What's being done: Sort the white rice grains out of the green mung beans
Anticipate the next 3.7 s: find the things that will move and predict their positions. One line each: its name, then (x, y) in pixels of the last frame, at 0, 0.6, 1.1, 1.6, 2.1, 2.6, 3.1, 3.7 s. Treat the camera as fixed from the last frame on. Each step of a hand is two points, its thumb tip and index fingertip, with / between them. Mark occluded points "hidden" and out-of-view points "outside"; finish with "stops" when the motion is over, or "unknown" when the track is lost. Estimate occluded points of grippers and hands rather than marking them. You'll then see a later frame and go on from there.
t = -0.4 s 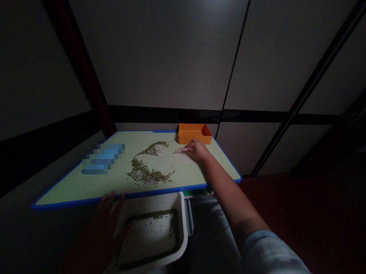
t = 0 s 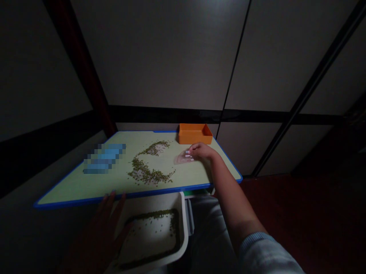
clear pink plastic protractor: (184, 158) (186, 159) (184, 159) (191, 149) (192, 151) (189, 153) (181, 153) (179, 156)
right hand: (186, 153)/(189, 155) (186, 156)/(189, 157) (184, 155)/(188, 156) (191, 142)/(196, 147) (191, 149)/(194, 151) (186, 150)/(191, 154) (183, 148)/(186, 154) (180, 153)/(183, 157)

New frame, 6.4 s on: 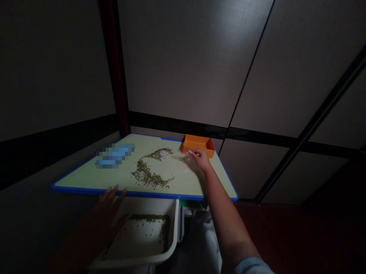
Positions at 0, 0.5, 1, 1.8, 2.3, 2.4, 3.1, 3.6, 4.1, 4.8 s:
clear pink plastic protractor: (184, 158) (180, 170) (185, 170) (182, 174) (182, 174) (182, 175) (181, 179) (180, 180) (181, 185) (180, 187)
right hand: (189, 152)/(190, 156) (181, 165)/(187, 170) (187, 167)/(189, 169) (185, 171)/(186, 172) (184, 171)/(185, 171) (184, 173)/(185, 173) (183, 177)/(184, 176) (181, 179)/(183, 177) (182, 184)/(184, 183) (182, 185)/(185, 183)

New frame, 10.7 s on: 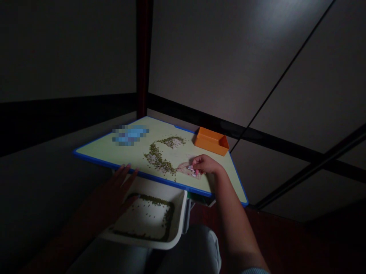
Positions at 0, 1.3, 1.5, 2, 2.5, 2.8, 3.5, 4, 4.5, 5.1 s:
clear pink plastic protractor: (189, 170) (191, 178) (191, 178) (190, 178) (189, 176) (190, 175) (188, 171) (188, 172) stops
right hand: (191, 169)/(194, 169) (192, 176)/(194, 175) (191, 176)/(193, 176) (191, 175)/(193, 174) (190, 173)/(193, 173) (191, 172)/(194, 172) (190, 170)/(193, 170) (189, 171)/(192, 171) (189, 172)/(192, 172) (187, 174)/(190, 174)

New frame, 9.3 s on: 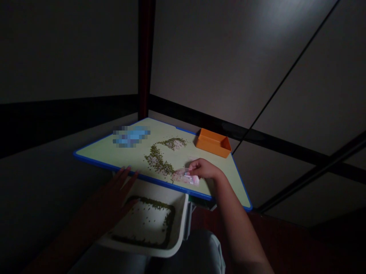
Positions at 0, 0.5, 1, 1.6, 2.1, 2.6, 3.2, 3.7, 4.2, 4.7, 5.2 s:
clear pink plastic protractor: (186, 177) (184, 179) (181, 178) (185, 167) (187, 169) (188, 170) (192, 175) (191, 173) (190, 176) (193, 181) (194, 180)
right hand: (187, 175)/(191, 176) (185, 178)/(190, 179) (182, 176)/(188, 177) (187, 165)/(192, 169) (188, 167)/(192, 170) (190, 168)/(194, 170) (193, 172)/(196, 174) (192, 170)/(195, 172) (192, 173)/(195, 174) (193, 177)/(196, 178) (193, 177)/(196, 178)

